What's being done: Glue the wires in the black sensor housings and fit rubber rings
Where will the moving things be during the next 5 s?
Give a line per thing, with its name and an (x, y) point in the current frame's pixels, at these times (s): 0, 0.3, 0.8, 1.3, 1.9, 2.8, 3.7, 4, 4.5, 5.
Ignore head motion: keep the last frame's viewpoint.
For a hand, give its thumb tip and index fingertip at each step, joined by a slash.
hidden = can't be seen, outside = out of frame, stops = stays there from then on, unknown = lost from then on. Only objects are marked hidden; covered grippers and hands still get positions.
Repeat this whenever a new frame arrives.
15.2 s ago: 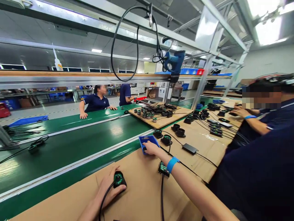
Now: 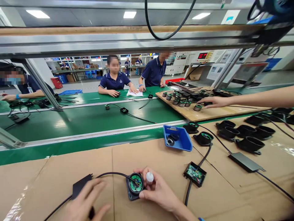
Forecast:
black sensor housing with green board and cabled box: (136, 185) (136, 184) (137, 183) (137, 182) (138, 187) (127, 203) (125, 205) (125, 185) (126, 166) (126, 165)
small white glue bottle: (150, 178) (150, 177) (150, 177) (159, 165) (166, 167) hidden hidden (144, 177) (134, 158) (137, 157)
black rubber ring: (91, 212) (96, 209) (103, 204) (110, 200) (100, 220) outside hidden hidden (113, 170) (113, 168)
left hand: (104, 202)/(106, 183) (134, 187)/(136, 175) (130, 191)/(139, 185) (123, 198)/(123, 192) (142, 194)/(135, 177) (86, 198)/(97, 197) outside/(126, 182) (125, 192)/(128, 176) (121, 173)/(122, 163) (125, 172)/(121, 168)
right hand: (140, 199)/(147, 182) (142, 194)/(148, 182) (141, 191)/(147, 181) (152, 166)/(153, 169) (157, 168)/(157, 171) unknown

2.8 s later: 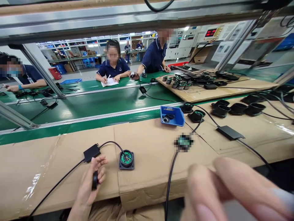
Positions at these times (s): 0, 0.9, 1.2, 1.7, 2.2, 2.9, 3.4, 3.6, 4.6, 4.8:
black sensor housing with green board and cabled box: (126, 160) (125, 161) (125, 148) (125, 136) (126, 136) (126, 134) (126, 136) (127, 137) (131, 132) (131, 132)
small white glue bottle: hidden hidden (139, 140) (132, 130) (135, 129) (135, 130) (145, 121) (145, 120) (138, 124) (139, 124)
black rubber ring: (95, 180) hidden hidden (115, 139) (115, 137) hidden hidden hidden hidden hidden
left hand: (95, 156)/(103, 157) (122, 172)/(126, 146) (125, 153)/(127, 143) (122, 143)/(122, 136) (125, 141)/(122, 139) (123, 137)/(121, 141) (123, 139)/(123, 137) (124, 139)/(124, 136) unknown

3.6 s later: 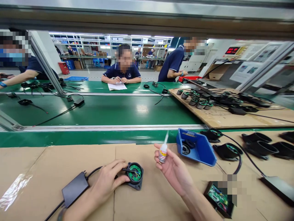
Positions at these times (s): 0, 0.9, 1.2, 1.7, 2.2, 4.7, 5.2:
black sensor housing with green board and cabled box: (134, 174) (141, 169) (141, 169) (137, 175) (135, 175) (124, 169) (124, 169)
small white glue bottle: (163, 153) (153, 156) (153, 155) (153, 158) (153, 156) hidden (101, 153)
right hand: (166, 148)/(157, 145) (159, 158)/(153, 155) (158, 156)/(154, 153) (158, 156)/(153, 153) (158, 155)/(154, 154) (188, 143)/(190, 142) (188, 145)/(187, 142)

